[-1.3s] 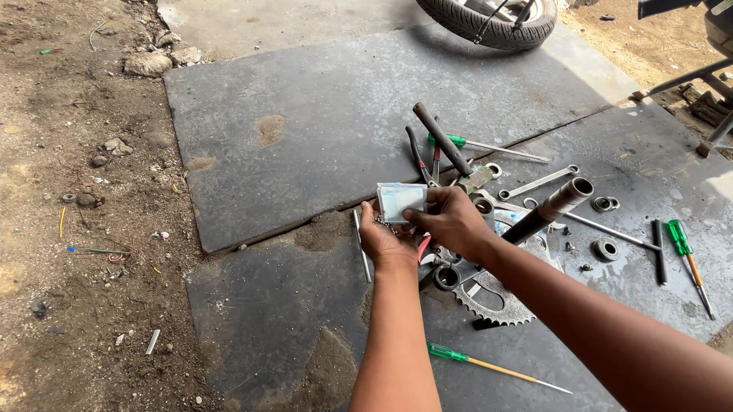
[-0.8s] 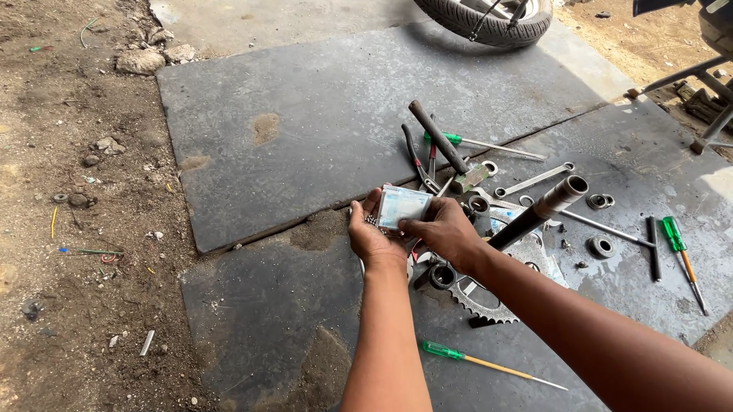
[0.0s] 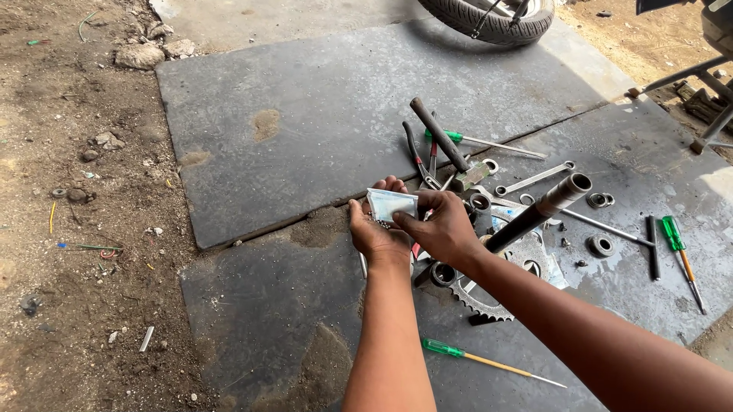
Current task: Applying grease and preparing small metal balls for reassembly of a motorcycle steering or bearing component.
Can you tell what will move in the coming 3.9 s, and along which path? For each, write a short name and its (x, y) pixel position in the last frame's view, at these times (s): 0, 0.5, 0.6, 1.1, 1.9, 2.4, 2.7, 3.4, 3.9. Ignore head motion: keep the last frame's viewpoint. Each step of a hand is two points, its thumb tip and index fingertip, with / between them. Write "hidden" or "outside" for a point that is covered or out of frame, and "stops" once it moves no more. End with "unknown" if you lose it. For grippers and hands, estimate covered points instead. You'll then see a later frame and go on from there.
small clear plastic packet with blue print: (393, 206) (406, 201) (415, 200) (407, 194) (406, 203) (410, 194) (406, 200) (469, 320) (545, 339)
bunch of small steel balls: (380, 223) (372, 215) (368, 214) (372, 220) (375, 221) (374, 220) (375, 222) (370, 238) (379, 253)
left hand: (347, 202)/(380, 183) (341, 200)/(374, 181) (339, 200)/(372, 180) (342, 207)/(374, 184) (348, 204)/(374, 182) (346, 203)/(376, 180) (346, 203)/(375, 182) (341, 215)/(370, 196) (354, 228)/(384, 212)
right hand: (397, 213)/(400, 213) (402, 224)/(403, 207) (406, 218)/(407, 206) (401, 216)/(402, 205) (399, 222)/(401, 207) (414, 192)/(405, 195) (411, 198)/(404, 199) (474, 328)/(463, 310) (549, 352)/(541, 339)

